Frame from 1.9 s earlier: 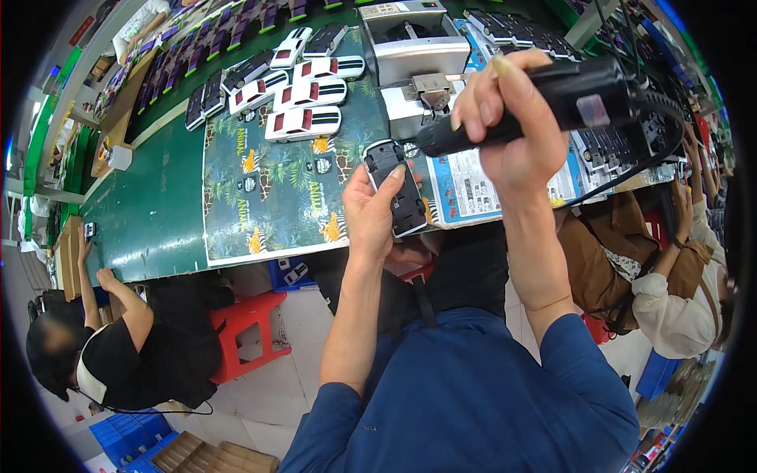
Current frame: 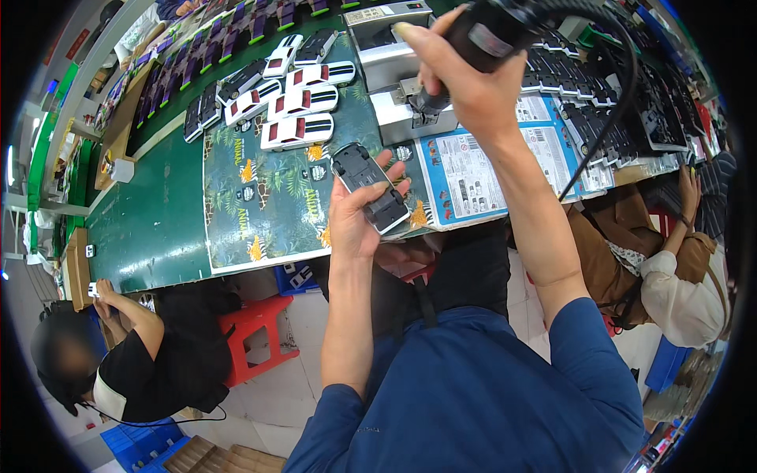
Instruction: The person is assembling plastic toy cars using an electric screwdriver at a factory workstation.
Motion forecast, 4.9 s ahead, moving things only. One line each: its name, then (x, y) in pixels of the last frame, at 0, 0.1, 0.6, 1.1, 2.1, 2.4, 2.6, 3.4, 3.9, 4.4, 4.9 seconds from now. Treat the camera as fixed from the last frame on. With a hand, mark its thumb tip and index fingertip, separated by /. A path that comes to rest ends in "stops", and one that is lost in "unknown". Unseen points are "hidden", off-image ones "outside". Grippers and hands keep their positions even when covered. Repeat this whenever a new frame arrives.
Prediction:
black electric screwdriver: (475, 47) (457, 44) (501, 160) (483, 171) (581, 193) (571, 208) (585, 246) (650, 197) (476, 45) (522, 88) (494, 115)
white toy car with black underside: (370, 188) (368, 190) (356, 188) (353, 187) (287, 198) (99, 265) stops
white toy car with black underside: hidden hidden hidden hidden hidden hidden hidden (413, 169) (384, 193) (393, 193) (396, 200)
left hand: (384, 190)/(364, 155) (381, 190)/(364, 155) (380, 183)/(360, 154) (378, 185)/(362, 157) (320, 230)/(297, 173) (322, 201)/(306, 177) (523, 151)/(515, 132) (422, 145)/(418, 130) (383, 175)/(382, 169) (399, 176)/(397, 167) (405, 179)/(402, 168)
right hand: (404, 42)/(419, 47) (388, 46)/(408, 59) (452, 163)/(452, 156) (402, 191)/(428, 182) (561, 188)/(553, 163) (519, 230)/(525, 203) (530, 282)/(536, 246) (618, 188)/(621, 172) (398, 37)/(416, 48) (467, 61)/(459, 70) (401, 112)/(419, 118)

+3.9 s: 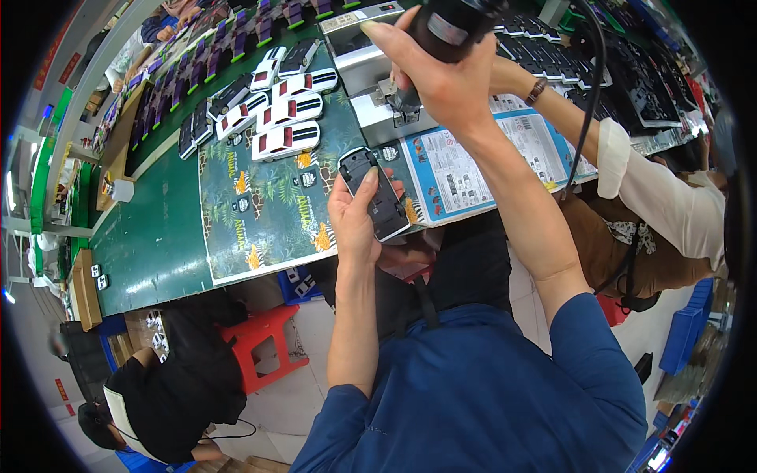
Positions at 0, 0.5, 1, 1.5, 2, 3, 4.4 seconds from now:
black electric screwdriver: (442, 38) (488, 75) (463, 104) (466, 117) (482, 98) (448, 69) (460, 172)
white toy car with black underside: (374, 194) (382, 193) (385, 199) (384, 200) (376, 195) (360, 190) (360, 187)
left hand: (371, 176)/(371, 170) (387, 175)/(385, 167) (393, 178)/(389, 167) (395, 181)/(390, 169) (377, 178)/(374, 167) (376, 189)/(353, 163) (373, 187)/(358, 164)
right hand: (365, 40)/(385, 48) (429, 54)/(425, 65) (371, 112)/(391, 116) (372, 129)/(395, 131) (415, 89)/(424, 83) (390, 66)/(401, 78) (379, 199)/(407, 184)

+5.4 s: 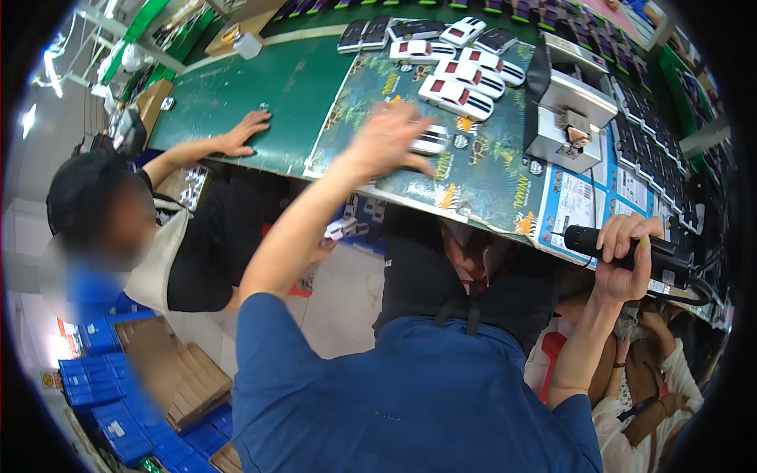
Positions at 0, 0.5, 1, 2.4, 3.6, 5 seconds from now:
black electric screwdriver: (633, 253) (650, 277) (671, 335) (678, 159) (642, 185) (654, 146)
white toy car with black underside: (416, 137) (293, 107) stops
white toy car with black underside: hidden hidden (667, 236) (530, 205) (531, 216) (515, 200)
left hand: (428, 177)/(430, 117) (546, 208)/(556, 188) (668, 253)/(660, 211) (540, 191)/(545, 189) (549, 205)/(548, 194) (528, 196)/(522, 158)
right hand: (642, 242)/(637, 235) (616, 269)/(626, 248) (648, 332)/(657, 314) (665, 120)/(666, 122) (590, 146)/(602, 155) (621, 110)/(623, 121)

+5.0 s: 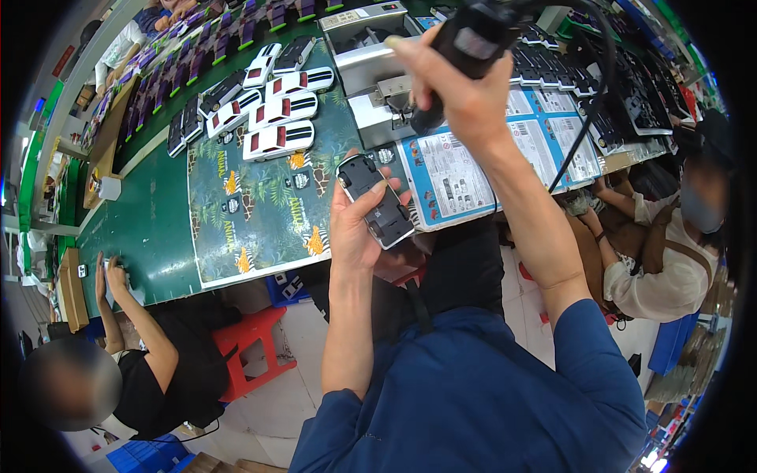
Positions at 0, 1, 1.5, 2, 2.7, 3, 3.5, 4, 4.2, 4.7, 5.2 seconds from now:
black electric screwdriver: (464, 57) (450, 44) (510, 112) (496, 171) (493, 167) (485, 172) (490, 202) (550, 146) (563, 132) (562, 114) (567, 111)
white toy car with black underside: (375, 200) (369, 196) (368, 191) (366, 191) (369, 191) (367, 188) (366, 191) (339, 177) (279, 196) (101, 230) (101, 230)
left hand: (382, 190)/(361, 156) (382, 191)/(370, 162) (380, 191)/(363, 156) (382, 187)/(363, 155) (384, 186)/(366, 158) (377, 185)/(369, 157) (375, 189)/(365, 155) (380, 210)/(340, 154) (309, 238)/(282, 176) (479, 208)/(478, 191) (490, 206)/(488, 200)
right hand: (398, 53)/(412, 60) (373, 28)/(396, 50) (471, 87)/(457, 96) (434, 174)/(441, 170) (424, 174)/(437, 168) (397, 196)/(427, 184) (402, 216)/(432, 203) (547, 119)/(539, 119) (555, 105)/(552, 105) (534, 89)/(537, 95) (532, 91)/(534, 102)

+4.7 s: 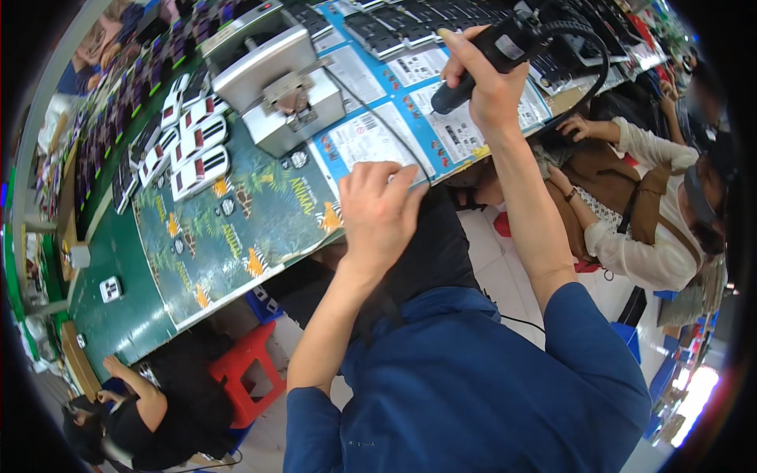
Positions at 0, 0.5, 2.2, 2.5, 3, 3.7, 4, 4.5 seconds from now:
black electric screwdriver: (490, 61) (495, 56) (523, 75) (509, 73) (447, 19) (309, 28) (318, 84) (318, 106)
white toy car with black underside: (374, 35) (374, 35) (360, 44) (373, 46) (318, 218) (325, 208) (325, 209) (329, 213)
left hand: (418, 190)/(411, 172) (434, 184)/(429, 177) (372, 28)/(341, 38) (383, 28)/(365, 30) (293, 193)/(309, 188) (311, 190)/(313, 180) (318, 191)/(315, 180) (321, 190)/(314, 177)
right hand: (446, 41)/(453, 47) (442, 44)/(450, 56) (475, 76)/(484, 76) (463, 74)/(470, 74) outside (239, 52)/(253, 53) (244, 104)/(265, 100) (235, 166)/(260, 149)

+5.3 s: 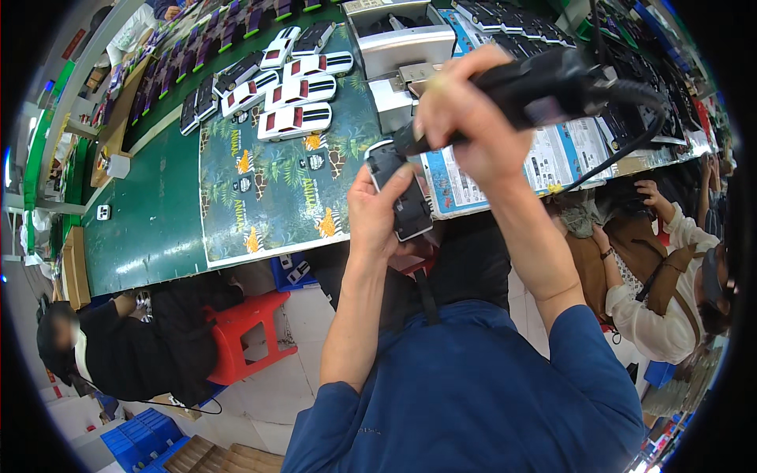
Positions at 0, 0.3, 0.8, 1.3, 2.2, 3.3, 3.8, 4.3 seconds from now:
black electric screwdriver: (511, 97) (502, 43) (446, 31) (530, 165) (502, 191) (536, 213) (552, 155) (566, 129)
white toy car with black underside: (400, 190) (380, 193) (377, 187) (377, 189) (376, 184) (381, 190) (327, 179) (222, 198)
left hand: (405, 172)/(401, 161) (393, 190)/(374, 156) (390, 184)/(368, 150) (384, 168)/(371, 154) (383, 175)/(374, 148) (357, 159)/(378, 150) (369, 208)/(337, 151) (241, 214)/(217, 181)
right hand: (441, 88)/(451, 92) (443, 9)/(464, 17) (379, 7)/(407, 34) (490, 155)/(483, 151) (410, 212)/(440, 197) (463, 203)/(478, 184) (544, 132)/(545, 124) (554, 103)/(556, 102)

